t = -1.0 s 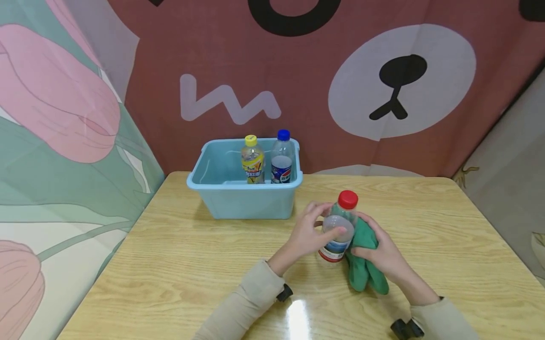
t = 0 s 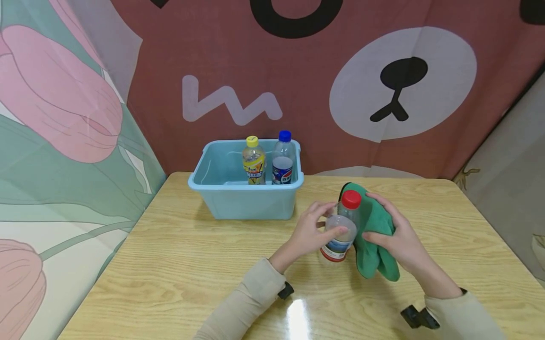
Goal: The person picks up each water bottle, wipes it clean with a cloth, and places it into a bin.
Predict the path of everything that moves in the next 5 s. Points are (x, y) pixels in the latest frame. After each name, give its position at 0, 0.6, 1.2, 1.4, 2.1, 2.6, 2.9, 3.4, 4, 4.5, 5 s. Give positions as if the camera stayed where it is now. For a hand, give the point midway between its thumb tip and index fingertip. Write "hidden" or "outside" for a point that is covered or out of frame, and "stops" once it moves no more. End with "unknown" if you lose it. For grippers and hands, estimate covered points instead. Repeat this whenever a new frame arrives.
green cloth with black trim: (372, 232) (369, 233) (367, 237) (366, 240) (372, 247) (380, 236) (379, 234) (377, 233) (369, 237) (367, 249) (373, 252)
right hand: (366, 212) (356, 214) (354, 218) (354, 220) (362, 222) (372, 215) (372, 212) (363, 210) (353, 214) (354, 222) (361, 223)

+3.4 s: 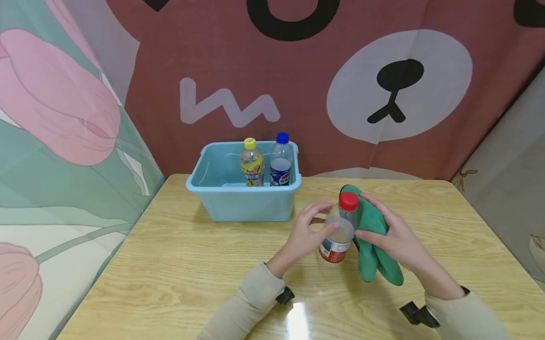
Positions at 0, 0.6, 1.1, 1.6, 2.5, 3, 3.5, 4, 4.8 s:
green cloth with black trim: (374, 235) (367, 239) (365, 251) (371, 253) (379, 236) (371, 231) (364, 232) (361, 237) (365, 252)
right hand: (359, 212) (350, 215) (351, 224) (358, 224) (374, 212) (361, 207) (351, 207) (353, 212) (360, 225)

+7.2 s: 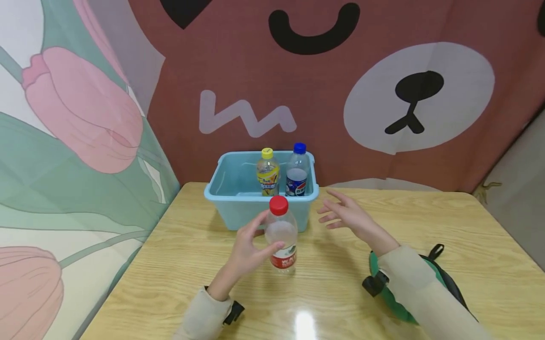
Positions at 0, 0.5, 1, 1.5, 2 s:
clear water bottle with red cap: (281, 236) (267, 222) (248, 185) (230, 150) (227, 146)
left hand: (280, 227) (266, 212) (246, 175) (224, 137) (225, 132)
right hand: (328, 195) (316, 190) stops

